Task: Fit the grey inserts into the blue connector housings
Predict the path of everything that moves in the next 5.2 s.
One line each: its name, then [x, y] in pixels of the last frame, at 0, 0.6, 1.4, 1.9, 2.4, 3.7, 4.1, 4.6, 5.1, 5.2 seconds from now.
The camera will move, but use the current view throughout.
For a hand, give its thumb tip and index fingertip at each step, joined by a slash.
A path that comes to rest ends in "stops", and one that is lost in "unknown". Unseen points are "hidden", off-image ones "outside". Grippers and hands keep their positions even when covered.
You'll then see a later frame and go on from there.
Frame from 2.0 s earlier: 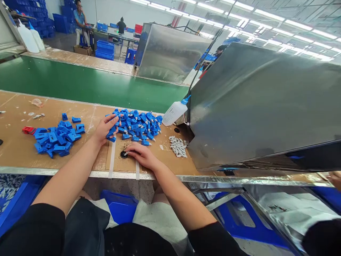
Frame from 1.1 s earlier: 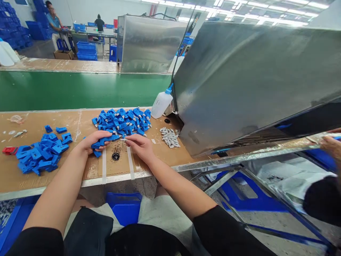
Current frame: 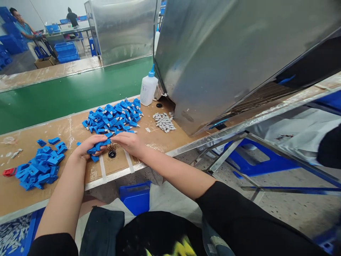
bunch of blue connector housings: [94, 152] [86, 140] [93, 137] [85, 136] [85, 137] [94, 151] [93, 152] [93, 150] [90, 148] [83, 137]
blue connector housing: [106, 142] [95, 154] [98, 151] [115, 124] hidden hidden hidden hidden hidden hidden
small grey insert: [111, 141] [103, 152] [104, 150] [120, 123] hidden hidden hidden hidden hidden hidden
small grey insert: hidden hidden hidden hidden hidden [111, 156] [110, 137] [105, 133] [105, 134] [103, 139]
left hand: [109, 139]/[106, 144] [81, 128]/[83, 134] [89, 126]/[90, 132] [86, 125]/[80, 125] [81, 124]/[84, 128] [98, 128]/[102, 137] [99, 128]/[103, 139] [102, 128]/[104, 139] [92, 123]/[97, 135] [77, 120]/[88, 129]
right hand: [115, 142]/[110, 141] [105, 152]/[106, 152] [108, 149]/[108, 151] [118, 125]/[119, 129] [151, 120]/[152, 119] [110, 153]/[113, 153] [107, 129]/[111, 129] [106, 135]/[109, 133] [106, 137]/[109, 142] [104, 141]/[107, 145]

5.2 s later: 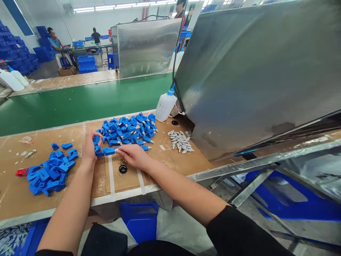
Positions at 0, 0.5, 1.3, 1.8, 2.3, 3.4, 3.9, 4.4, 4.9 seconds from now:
bunch of blue connector housings: [97, 145] [102, 145] [96, 148] [103, 148] [105, 151] [107, 153] [108, 154] [109, 155] [95, 147]
blue connector housing: [109, 151] [109, 158] [122, 123] hidden hidden hidden hidden hidden hidden
blue connector housing: hidden hidden hidden hidden hidden [111, 145] [111, 146] [112, 145] [104, 155]
small grey insert: hidden hidden hidden hidden [163, 149] [123, 166] [117, 144] [117, 145] [112, 155]
left hand: [94, 128]/[103, 138] [99, 131]/[105, 136] [98, 133]/[99, 130] [107, 137]/[103, 134] [109, 135]/[108, 139] [112, 137]/[112, 142] [112, 137]/[114, 138] [115, 138]/[115, 138] [77, 131]/[91, 129]
right hand: [118, 152]/[119, 157] [118, 158]/[118, 161] [124, 122]/[130, 124] [171, 145]/[177, 147] [164, 147]/[167, 149] [122, 163]/[126, 164] [117, 142]/[121, 143] [116, 147]/[115, 146] [114, 155]/[116, 157]

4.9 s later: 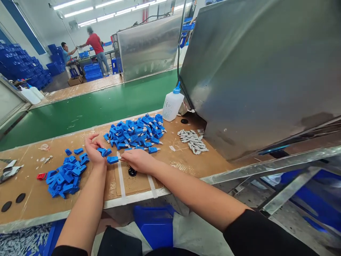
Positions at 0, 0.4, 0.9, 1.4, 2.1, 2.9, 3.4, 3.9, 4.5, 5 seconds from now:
bunch of blue connector housings: [103, 151] [111, 153] [106, 153] [98, 159] [116, 155] [99, 147] [112, 152] hidden hidden hidden
blue connector housing: [112, 159] [115, 161] [115, 157] [109, 158] [127, 152] hidden hidden hidden hidden hidden
blue connector housing: hidden hidden hidden hidden hidden hidden hidden [119, 144] [130, 153] [129, 153]
small grey insert: hidden hidden hidden hidden hidden hidden [131, 164] [132, 176] [137, 152] [137, 152]
left hand: [86, 137]/[99, 135] [99, 137]/[111, 136] [95, 139]/[105, 139] [86, 142]/[97, 148] [119, 141]/[120, 147] [91, 134]/[100, 139] [114, 140]/[116, 138] [124, 144]/[125, 140] [133, 156]/[133, 153] [133, 156]/[132, 152]
right hand: [123, 159]/[124, 161] [128, 162]/[124, 164] [126, 156]/[126, 157] [113, 156]/[114, 145] [130, 147]/[131, 141] [182, 143]/[184, 144] [131, 165]/[132, 164] [131, 177]/[135, 177] [140, 153]/[141, 150] [137, 154]/[136, 154]

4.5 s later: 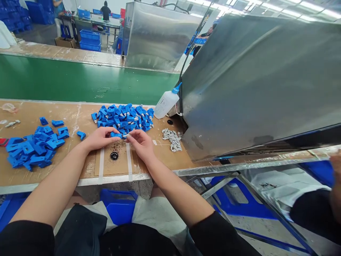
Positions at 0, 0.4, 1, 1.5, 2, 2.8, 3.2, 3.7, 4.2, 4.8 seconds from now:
blue connector housing: [117, 135] [116, 135] [118, 137] [99, 117] [92, 116] hidden hidden hidden hidden hidden
small grey insert: [125, 136] [124, 137] [124, 139] [105, 116] hidden hidden hidden hidden hidden hidden
blue connector housing: hidden hidden hidden hidden hidden [109, 121] [116, 130] [119, 130] [114, 137] [108, 133]
small grey insert: hidden hidden hidden hidden hidden [115, 155] [128, 134] [125, 132] [117, 139] [114, 134]
left hand: [120, 139]/[120, 136] [120, 139]/[119, 136] [121, 141]/[121, 137] [105, 123]/[99, 118] [101, 117]/[98, 110] [112, 124]/[113, 113] [118, 133]/[118, 126] [122, 135]/[121, 129] [113, 123]/[126, 122] [110, 137]/[110, 132]
right hand: [128, 137]/[129, 135] [124, 138]/[122, 138] [125, 140]/[124, 142] [142, 137]/[142, 138] [169, 138]/[170, 139] [115, 157]/[116, 157] [132, 135]/[130, 135] [126, 134]/[124, 138] [120, 143]/[117, 141] [136, 140]/[135, 138]

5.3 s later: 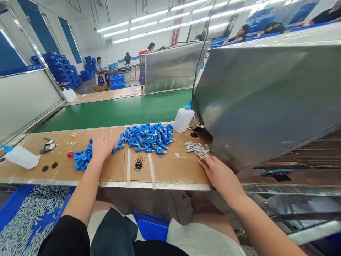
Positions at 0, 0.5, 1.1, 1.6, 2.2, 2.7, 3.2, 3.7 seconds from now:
handful of blue connector housings: hidden [111, 160] [111, 154] [129, 143] hidden hidden hidden hidden
small grey insert: hidden [145, 157] [140, 163] [144, 153] [147, 148] [143, 149] [144, 149] [146, 147]
left hand: [116, 143]/[111, 141] [117, 160]/[113, 156] [111, 146]/[113, 149] [129, 133]/[131, 137] [135, 138]/[134, 149] [136, 139]/[135, 152] [140, 143]/[135, 153] [142, 143]/[136, 153]
right hand: [202, 163]/[201, 162] [146, 158]/[147, 157] [139, 165]/[141, 166] [145, 152]/[144, 152] [149, 150]/[147, 149] [145, 151]/[143, 151] stops

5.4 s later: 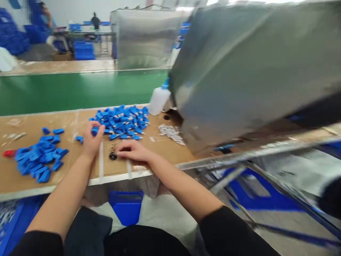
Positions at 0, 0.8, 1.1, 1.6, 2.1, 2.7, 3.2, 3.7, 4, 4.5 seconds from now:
blue connector housing: [95, 131] [107, 134] [105, 132] [110, 136] [111, 137] [111, 141] [101, 127] [84, 128] hidden hidden
small grey insert: [116, 153] [116, 147] [112, 156] [121, 136] [118, 136] [117, 140] [108, 126] hidden hidden hidden
blue connector housing: hidden hidden hidden hidden hidden hidden hidden hidden [77, 127] [92, 131]
small grey insert: hidden hidden hidden hidden hidden hidden hidden hidden [159, 126] [113, 148]
left hand: [103, 128]/[102, 126] [113, 135]/[110, 132] [112, 133]/[109, 131] [115, 139]/[113, 135] [115, 141]/[114, 136] [116, 144]/[115, 139] [107, 131]/[103, 127] unknown
right hand: [115, 153]/[114, 154] [116, 148]/[116, 148] [113, 156]/[111, 157] [123, 135]/[123, 135] [119, 138]/[117, 137] [120, 143]/[117, 141] [144, 134]/[144, 132] [166, 133]/[162, 133] [165, 131]/[162, 133] [114, 149]/[115, 147]

